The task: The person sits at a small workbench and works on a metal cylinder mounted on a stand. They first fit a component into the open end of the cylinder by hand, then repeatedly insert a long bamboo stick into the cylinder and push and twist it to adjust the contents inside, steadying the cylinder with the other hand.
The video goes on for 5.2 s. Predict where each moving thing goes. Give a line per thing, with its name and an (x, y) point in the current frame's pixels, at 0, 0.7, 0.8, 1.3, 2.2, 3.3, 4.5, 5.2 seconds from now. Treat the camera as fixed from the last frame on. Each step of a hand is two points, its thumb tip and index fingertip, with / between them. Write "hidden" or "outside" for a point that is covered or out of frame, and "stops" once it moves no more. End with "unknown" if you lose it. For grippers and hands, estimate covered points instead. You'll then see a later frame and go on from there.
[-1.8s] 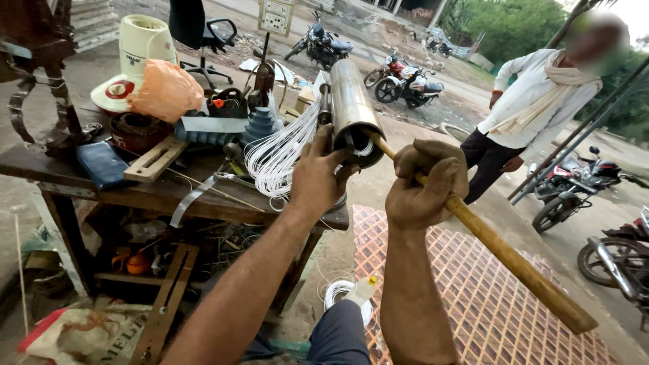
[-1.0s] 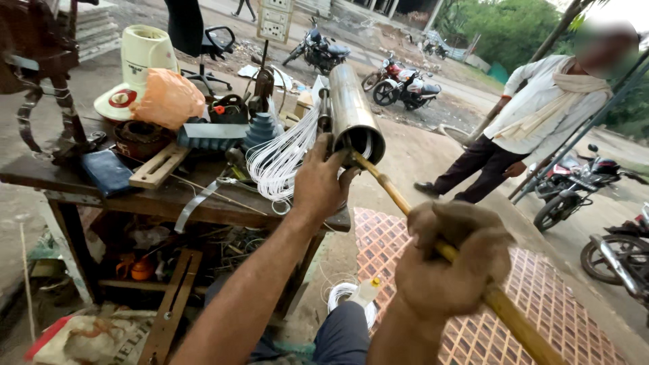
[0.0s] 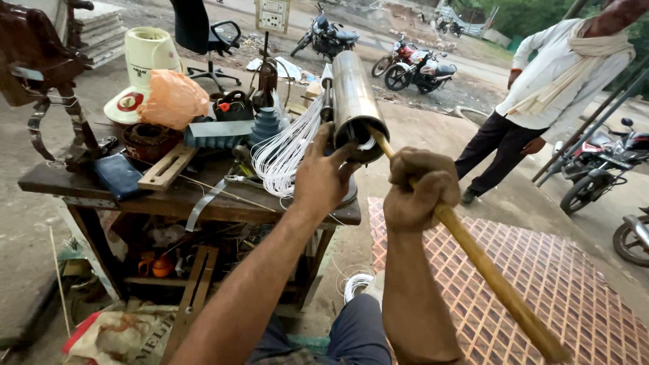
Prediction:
long bamboo stick: (448, 218) (442, 174) (442, 172) (460, 240) (460, 190) (482, 221) (436, 251) (438, 246)
left hand: (356, 166)/(357, 144) (355, 165)/(353, 144) (355, 165)/(349, 146) (356, 165)/(347, 145) (359, 159)/(352, 145) (360, 153)/(348, 147) (363, 161)/(349, 157) (356, 149)/(351, 138)
right hand: (443, 180)/(412, 160) (435, 123)/(397, 121) (437, 116)/(396, 116) (501, 209)/(438, 189) (459, 140)/(411, 132) (511, 207)/(452, 174) (457, 244)/(409, 207) (458, 237)/(409, 209)

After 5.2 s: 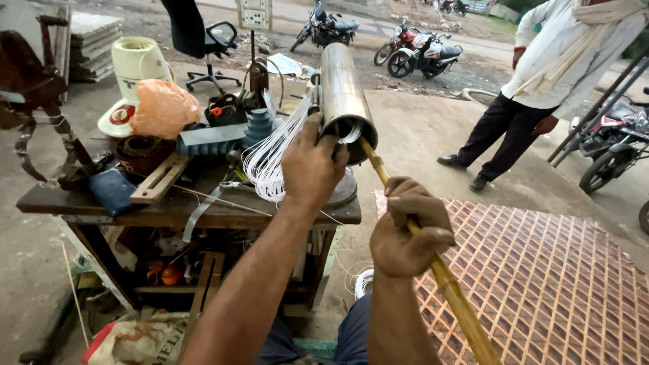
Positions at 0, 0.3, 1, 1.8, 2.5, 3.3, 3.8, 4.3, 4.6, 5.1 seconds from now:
long bamboo stick: (428, 251) (425, 245) (424, 238) (424, 254) (385, 238) (421, 264) (402, 254) (391, 240) (381, 227) (415, 226)
left hand: (343, 148)/(337, 136) (344, 150)/(337, 140) (347, 155)/(335, 140) (343, 154)/(333, 139) (346, 167)/(333, 142) (351, 166)/(334, 142) (352, 157)/(342, 140) (348, 156)/(338, 139) (336, 165)/(336, 136) (343, 162)/(335, 136)
right hand: (449, 242)/(396, 211) (435, 222)/(386, 200) (438, 201)/(386, 191) (499, 316)/(419, 276) (387, 191)/(353, 175) (465, 283)/(398, 261) (435, 284)/(377, 249) (389, 209)/(352, 188) (375, 176)/(343, 163) (403, 170)/(365, 170)

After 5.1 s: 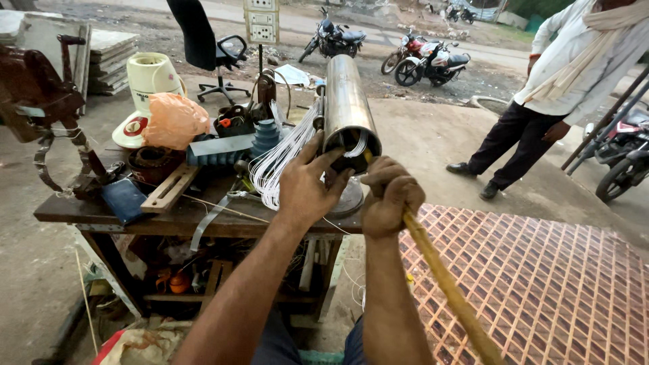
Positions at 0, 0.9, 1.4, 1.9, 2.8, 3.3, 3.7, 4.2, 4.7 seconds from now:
long bamboo stick: (421, 238) (411, 256) (396, 241) (412, 229) (448, 268) (459, 238) (437, 230) (434, 199) (422, 180)
left hand: (348, 172)/(340, 147) (352, 164)/(342, 145) (343, 158)/(336, 147) (347, 165)/(339, 147) (345, 166)/(342, 146) (355, 164)/(349, 153) (339, 157)/(323, 145) (334, 159)/(326, 139) (338, 159)/(327, 139)
right hand: (408, 182)/(370, 181) (446, 276)/(390, 250) (391, 197)/(359, 186) (410, 183)/(375, 179) (522, 287)/(431, 264) (617, 347)/(520, 317) (434, 191)/(387, 185) (410, 144)/(381, 127) (390, 138)/(373, 119)

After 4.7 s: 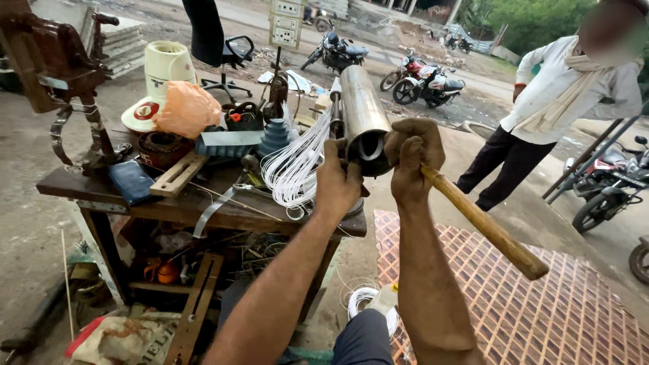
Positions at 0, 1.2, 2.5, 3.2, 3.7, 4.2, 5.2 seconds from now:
long bamboo stick: (442, 186) (484, 217) (465, 204) (461, 210) (456, 195) (503, 207) (445, 203)
left hand: (356, 162)/(347, 142) (354, 164)/(345, 145) (374, 176)/(365, 163) (369, 184)/(363, 161) (372, 188)/(362, 160) (372, 195)/(361, 156) (367, 198)/(362, 158)
right hand: (418, 145)/(401, 127) (467, 150)/(428, 137) (436, 156)/(408, 135) (435, 154)/(407, 136) (430, 143)/(402, 128) (489, 148)/(442, 138) (430, 149)/(406, 130)

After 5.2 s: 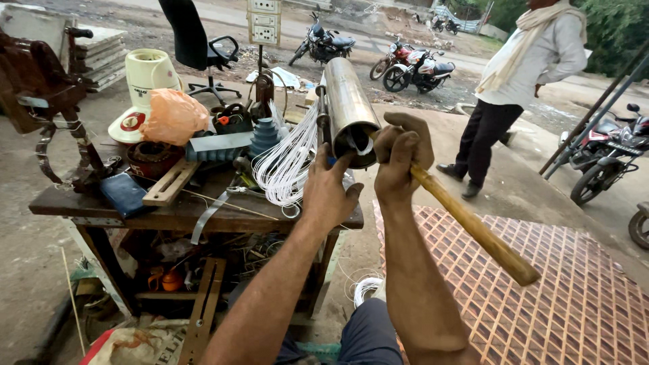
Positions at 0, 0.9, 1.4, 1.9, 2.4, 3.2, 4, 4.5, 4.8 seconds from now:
long bamboo stick: (434, 189) (486, 248) (476, 219) (481, 231) (480, 202) (494, 152) (493, 168) (502, 156) (502, 165)
right hand: (414, 136)/(390, 119) (512, 218)/(458, 165) (467, 175)/(422, 144) (496, 199)/(436, 154) (474, 168)/(417, 136) (529, 112)/(443, 99) (494, 129)/(428, 111) (511, 116)/(430, 106) (517, 130)/(435, 111)

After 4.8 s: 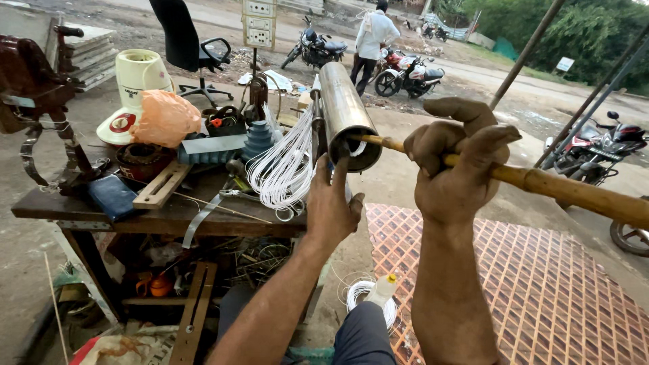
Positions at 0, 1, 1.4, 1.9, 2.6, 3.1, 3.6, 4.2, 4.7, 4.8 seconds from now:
long bamboo stick: (499, 171) (503, 162) (486, 198) (491, 215) (477, 201) (476, 201) (478, 219) (471, 221) (443, 213) (433, 201)
left hand: (359, 197)/(343, 155) (358, 198)/(344, 154) (354, 195)/(344, 156) (368, 189)/(340, 156) (353, 191)/(346, 152) (351, 197)/(344, 158) (344, 198)/(345, 161) (353, 196)/(340, 154) (346, 195)/(344, 151) (345, 195)/(344, 151)
right hand: (514, 138)/(433, 117) (522, 125)/(436, 110) (563, 187)/(452, 154) (495, 183)/(426, 151) (460, 163)/(405, 138) (459, 157)/(401, 136) (515, 194)/(433, 161) (468, 188)/(442, 148) (430, 174)/(404, 152) (419, 164)/(396, 144)

